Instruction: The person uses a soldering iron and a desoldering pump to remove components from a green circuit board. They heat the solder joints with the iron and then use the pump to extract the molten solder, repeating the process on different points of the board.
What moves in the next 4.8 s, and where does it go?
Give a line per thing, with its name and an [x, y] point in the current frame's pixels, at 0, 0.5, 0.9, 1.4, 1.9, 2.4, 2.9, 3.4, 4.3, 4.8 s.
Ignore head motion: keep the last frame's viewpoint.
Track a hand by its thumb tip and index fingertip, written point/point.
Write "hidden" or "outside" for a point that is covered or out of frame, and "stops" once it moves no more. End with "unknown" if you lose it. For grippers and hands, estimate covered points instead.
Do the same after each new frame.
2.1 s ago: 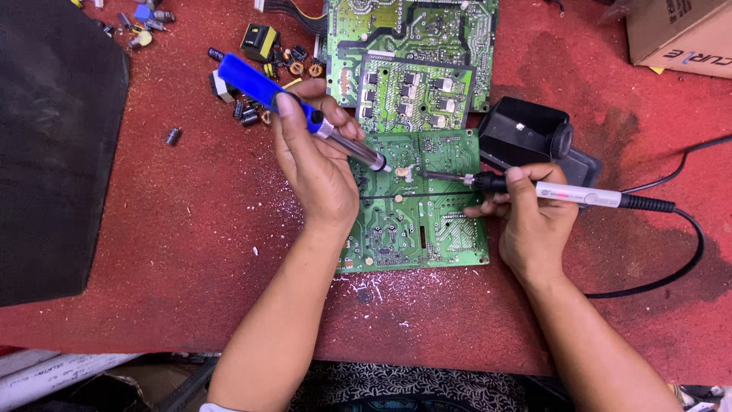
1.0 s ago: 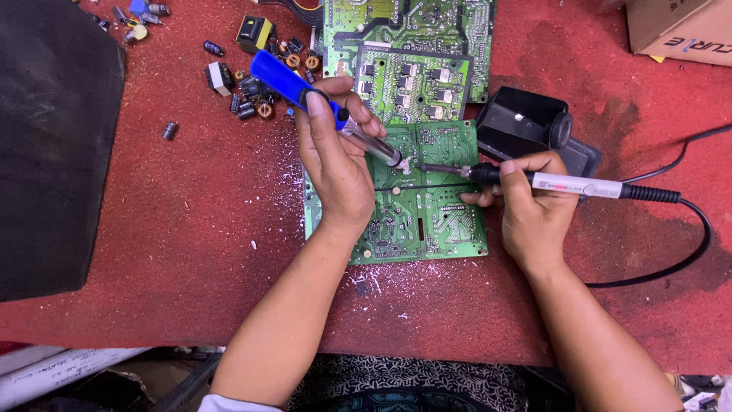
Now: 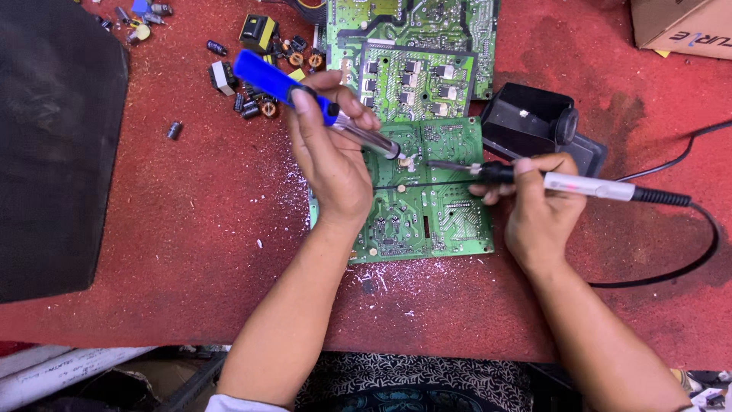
blue desoldering pump: [321, 106] [332, 108] [337, 109] [345, 111] [348, 112] [355, 112] [476, 119] [231, 111] [321, 109] [344, 114]
white and black soldering iron: [551, 181] [547, 176] [545, 173] [545, 171] [544, 171] [548, 171] [587, 166] [550, 167] [556, 165] [549, 167]
left hand: [301, 101]/[335, 82] [314, 103]/[349, 85] [320, 105]/[354, 88] [328, 105]/[362, 91] [331, 106]/[366, 90] [343, 107]/[375, 90] [485, 138]/[478, 75] [185, 96]/[253, 121] [312, 96]/[327, 69] [341, 105]/[353, 76]
right hand: [524, 160]/[529, 173] [519, 156]/[522, 169] [518, 154]/[521, 168] [518, 153]/[523, 168] [520, 153]/[526, 170] [524, 154]/[531, 169] [566, 143]/[566, 157] [524, 151]/[527, 162] [531, 146]/[536, 161] [523, 149]/[527, 163]

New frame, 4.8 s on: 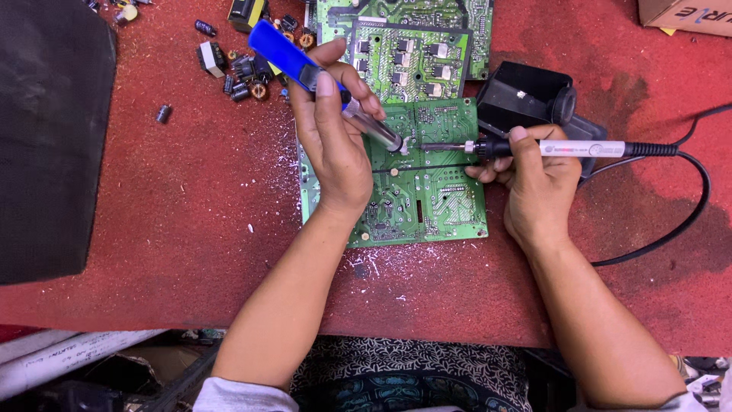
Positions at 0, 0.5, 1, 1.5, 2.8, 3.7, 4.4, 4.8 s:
blue desoldering pump: [328, 90] [329, 90] [314, 105] [311, 88] [248, 86] [330, 81] [376, 86] [354, 85]
white and black soldering iron: [544, 148] [543, 147] [542, 149] [542, 151] [590, 138] [586, 164] [567, 195] [613, 174]
left hand: [324, 80]/[338, 49] [321, 75]/[339, 51] [266, 79]/[293, 65] [291, 78]/[295, 38] [208, 74]/[275, 103] [319, 69]/[322, 33] [370, 73]/[377, 43] [346, 71]/[353, 42]
right hand: [518, 129]/[521, 144] [512, 131]/[519, 146] [509, 132]/[519, 148] [508, 134]/[519, 149] [560, 115]/[564, 132] [553, 145]/[552, 140] [535, 173]/[534, 170] [606, 157]/[597, 154]

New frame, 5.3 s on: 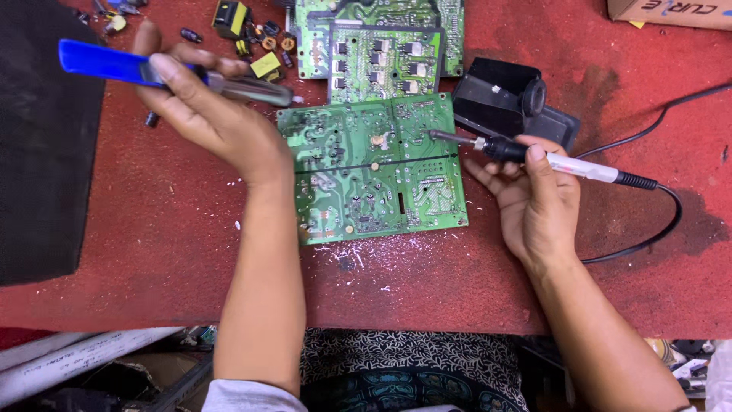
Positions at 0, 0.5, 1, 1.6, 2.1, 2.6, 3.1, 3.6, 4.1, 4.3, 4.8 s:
blue desoldering pump: [183, 77] [166, 87] [222, 82] [245, 83] [266, 84] [270, 83] [274, 81] [274, 80] [274, 79] [274, 79] [246, 83]
white and black soldering iron: [542, 159] [554, 147] [502, 125] [501, 140] [498, 141] [498, 142] [490, 156] [486, 163] [483, 173] [480, 176] [473, 157]
left hand: [160, 69]/[149, 36] [144, 79]/[137, 52] [190, 69]/[196, 38] [228, 76]/[228, 41] [257, 77]/[254, 44] [261, 74]/[264, 44] [270, 75]/[274, 41] [272, 73]/[276, 39] [274, 73]/[277, 38] [270, 71]/[273, 39] [229, 72]/[228, 41]
right hand: [533, 151]/[522, 144] [551, 134]/[534, 131] [482, 112]/[481, 114] [480, 125]/[487, 129] [475, 127]/[483, 128] [474, 128]/[480, 131] [465, 141]/[472, 144] [460, 145]/[471, 152] [457, 154]/[469, 156] [453, 156]/[466, 158] [448, 144]/[456, 141]

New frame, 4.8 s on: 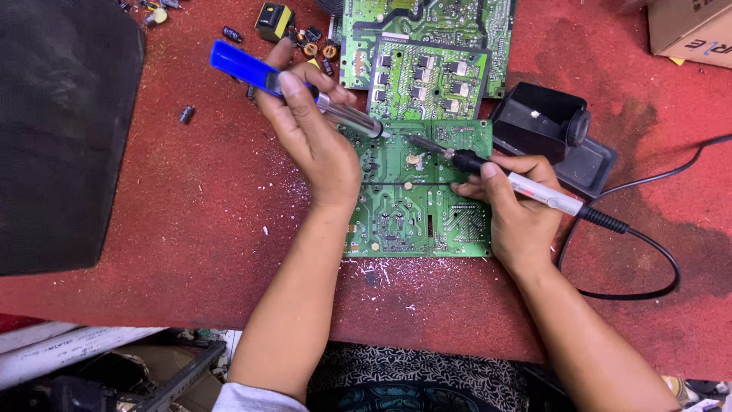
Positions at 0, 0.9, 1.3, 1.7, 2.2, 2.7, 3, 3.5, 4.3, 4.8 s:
blue desoldering pump: [301, 93] [305, 91] [327, 66] [323, 72] [324, 73] [327, 73] [336, 76] [444, 91] [220, 65] [281, 74]
white and black soldering iron: [514, 182] [508, 185] [509, 185] [512, 179] [511, 178] [511, 178] [512, 179] [559, 172] [532, 175] [508, 173]
left hand: [288, 82]/[286, 50] [293, 82]/[296, 48] [322, 51]/[324, 19] [317, 64]/[319, 30] [318, 64]/[322, 30] [324, 66]/[328, 31] [333, 69]/[338, 33] [453, 105]/[423, 39] [207, 51]/[176, 22] [267, 60]/[260, 23]
right hand: [489, 167]/[497, 165] [483, 169]/[493, 170] [484, 168]/[494, 170] [490, 165]/[497, 163] [492, 163]/[500, 163] [492, 163]/[499, 163] [491, 163]/[498, 163] [545, 151]/[545, 159] [516, 157]/[521, 163] [488, 159]/[491, 157]

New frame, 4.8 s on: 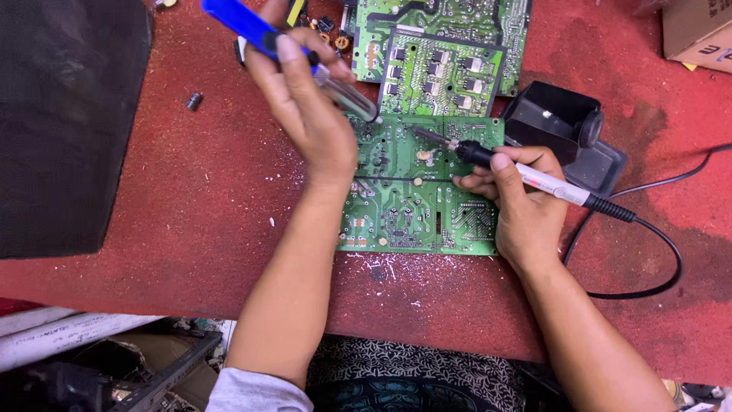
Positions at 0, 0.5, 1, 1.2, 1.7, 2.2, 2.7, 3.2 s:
blue desoldering pump: [297, 61] [307, 62] [312, 61] [315, 59] [323, 63] [328, 63] [355, 54] [316, 49]
white and black soldering iron: [519, 172] [510, 173] [501, 184] [502, 184] [504, 180] [506, 178] [529, 173] [538, 175]
left hand: [284, 46]/[277, 7] [297, 50]/[293, 14] [302, 49]/[299, 16] [308, 51]/[305, 15] [315, 54]/[315, 15] [319, 55]/[321, 17] [380, 63]/[363, 19] [346, 57]/[323, 7]
right hand: [500, 156]/[503, 155] [486, 160]/[493, 156] [471, 174]/[485, 166] [470, 174]/[486, 168] [473, 169]/[488, 164] [476, 167]/[491, 162] [507, 158]/[513, 159] [517, 159]/[523, 157]

